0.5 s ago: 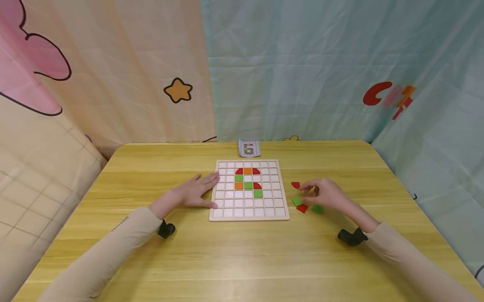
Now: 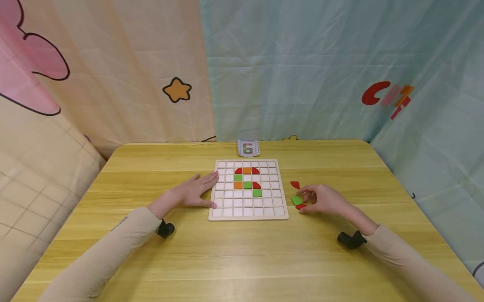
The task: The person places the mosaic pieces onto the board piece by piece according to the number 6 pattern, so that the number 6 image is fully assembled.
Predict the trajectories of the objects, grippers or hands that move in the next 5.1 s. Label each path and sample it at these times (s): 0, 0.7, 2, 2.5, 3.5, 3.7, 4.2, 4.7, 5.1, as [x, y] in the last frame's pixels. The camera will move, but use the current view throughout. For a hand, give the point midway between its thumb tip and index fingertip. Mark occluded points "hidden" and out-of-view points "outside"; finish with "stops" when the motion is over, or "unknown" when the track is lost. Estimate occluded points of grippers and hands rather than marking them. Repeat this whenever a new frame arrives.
red quarter-circle mosaic piece: [301, 206] [304, 198] [304, 198] [303, 199] [292, 195] [288, 195] [273, 194] [263, 198] [259, 200]
right hand: [298, 204] [300, 197] [303, 201] [301, 202] [290, 198] [286, 198] [271, 197] [260, 200] [256, 203]

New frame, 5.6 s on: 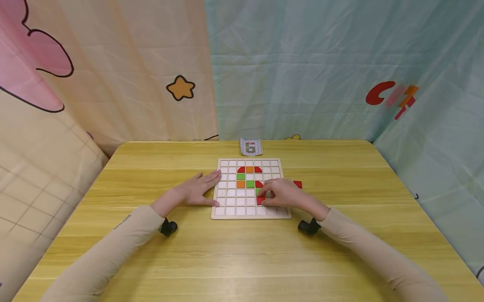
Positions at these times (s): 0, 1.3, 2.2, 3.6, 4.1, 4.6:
green square mosaic piece: hidden hidden [296, 196] [278, 192] [265, 193] [256, 196]
right hand: [257, 202] [282, 193] [297, 199] [277, 195] [264, 195] [255, 199]

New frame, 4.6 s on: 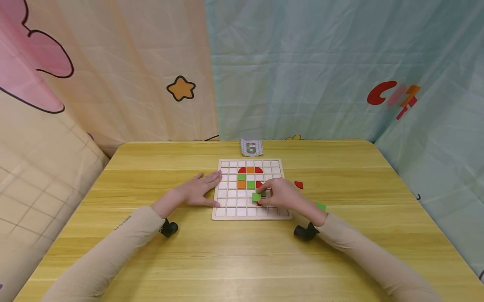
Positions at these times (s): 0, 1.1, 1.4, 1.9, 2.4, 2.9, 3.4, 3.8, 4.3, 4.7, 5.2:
right hand: [255, 200] [251, 204] [251, 204] [260, 199] [280, 193] [297, 187] [298, 185] [298, 187] [299, 188] [298, 188] [288, 188]

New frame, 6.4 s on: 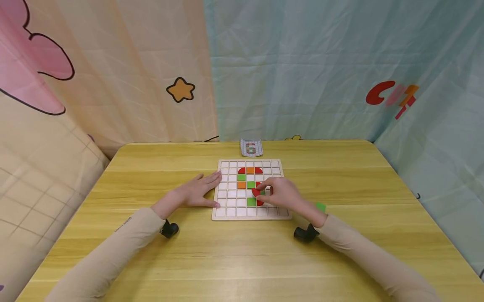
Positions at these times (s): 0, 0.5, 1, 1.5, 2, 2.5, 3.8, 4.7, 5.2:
red quarter-circle mosaic piece: [256, 192] [251, 195] [244, 199] [242, 201] stops
right hand: [255, 196] [249, 199] [242, 203] [239, 204] [239, 204] [244, 199] [311, 198] [320, 214] [318, 210]

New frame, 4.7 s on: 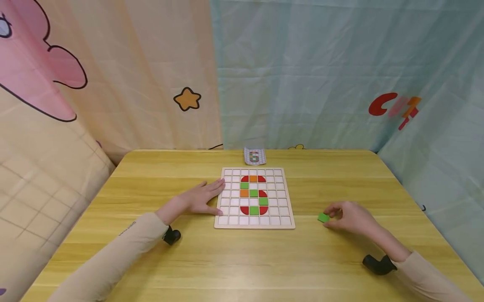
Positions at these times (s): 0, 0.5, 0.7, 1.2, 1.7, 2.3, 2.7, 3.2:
green square mosaic piece: [324, 218] [321, 216] [316, 213] [295, 204] [273, 196] [255, 196] [246, 199] hidden
right hand: [322, 223] [321, 218] [315, 215] [293, 207] [272, 199] [252, 199] [243, 201] unknown

